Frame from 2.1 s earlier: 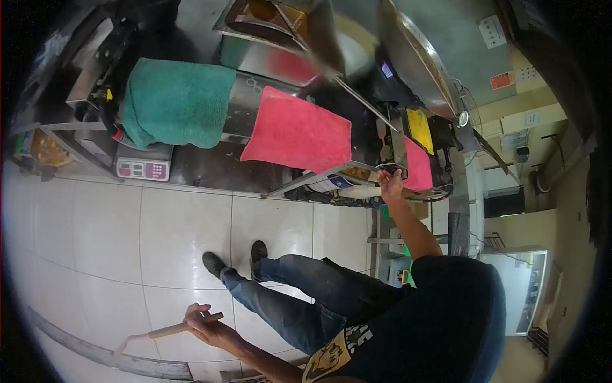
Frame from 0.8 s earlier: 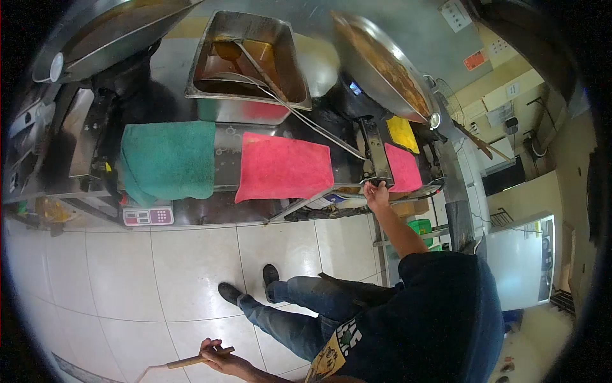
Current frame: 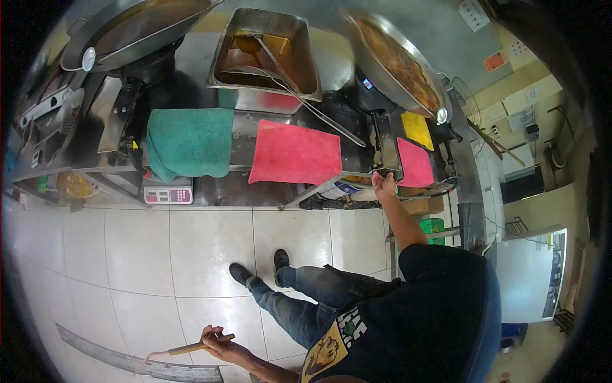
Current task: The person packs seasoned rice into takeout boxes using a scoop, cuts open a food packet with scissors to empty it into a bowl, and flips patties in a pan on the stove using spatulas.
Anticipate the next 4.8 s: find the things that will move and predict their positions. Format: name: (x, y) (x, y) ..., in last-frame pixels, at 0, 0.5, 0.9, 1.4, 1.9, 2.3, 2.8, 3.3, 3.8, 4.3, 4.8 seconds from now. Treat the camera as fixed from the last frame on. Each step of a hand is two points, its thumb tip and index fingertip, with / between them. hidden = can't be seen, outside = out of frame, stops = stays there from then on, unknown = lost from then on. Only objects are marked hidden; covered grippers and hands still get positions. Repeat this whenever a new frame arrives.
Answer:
pink spatula with wooden handle: (178, 350) (167, 353) (154, 357) (171, 328) (173, 332) (157, 334) (144, 354) (102, 329) (35, 254) hidden hidden
left hand: (203, 340)/(209, 329) (194, 343)/(202, 330) (187, 344)/(191, 333) (196, 318)/(205, 312) (197, 322)/(205, 314) (188, 325)/(195, 316) (185, 337)/(188, 324) (140, 325)/(153, 315) (54, 278)/(60, 272) (20, 216)/(24, 212) (55, 283)/(60, 286)
right hand: (392, 173)/(379, 172) (383, 171)/(378, 173) (381, 173)/(385, 173) (385, 177)/(386, 176) (391, 173)/(385, 176) (390, 173)/(385, 176) (389, 173)/(382, 175) (351, 196)/(348, 202) (75, 309)/(72, 296) (16, 181)/(20, 188) unknown

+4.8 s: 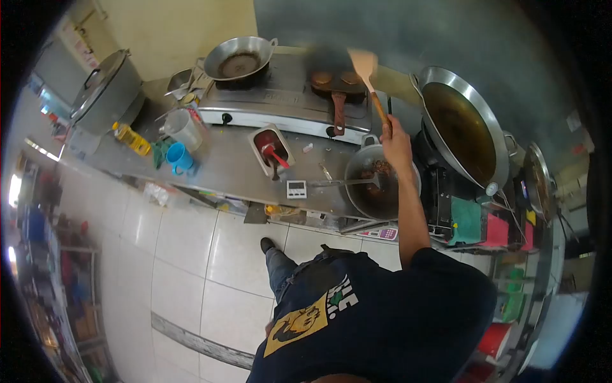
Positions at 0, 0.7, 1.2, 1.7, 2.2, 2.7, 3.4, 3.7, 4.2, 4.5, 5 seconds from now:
pink spatula with wooden handle: (375, 97) (351, 82) (358, 83) (359, 77) (367, 79) (370, 80) (355, 79) (354, 80) (335, 70) (326, 76) (326, 77)
left hand: (270, 313)/(273, 315) (199, 272)/(205, 276) (322, 121)/(328, 133) (341, 111)/(342, 124) (341, 118)/(337, 129) (341, 112)/(337, 125) (341, 115)/(341, 125) (341, 118)/(344, 126) (338, 119)/(345, 132) stops
right hand: (386, 126)/(388, 117) (360, 86)/(363, 87) (370, 91)/(369, 91) (372, 94)/(372, 88) (378, 96)/(379, 91) (379, 98)/(381, 93) (364, 90)/(363, 87) (364, 89)/(363, 87) (347, 80)/(348, 77) (335, 85)/(337, 83) (336, 82)/(337, 82)

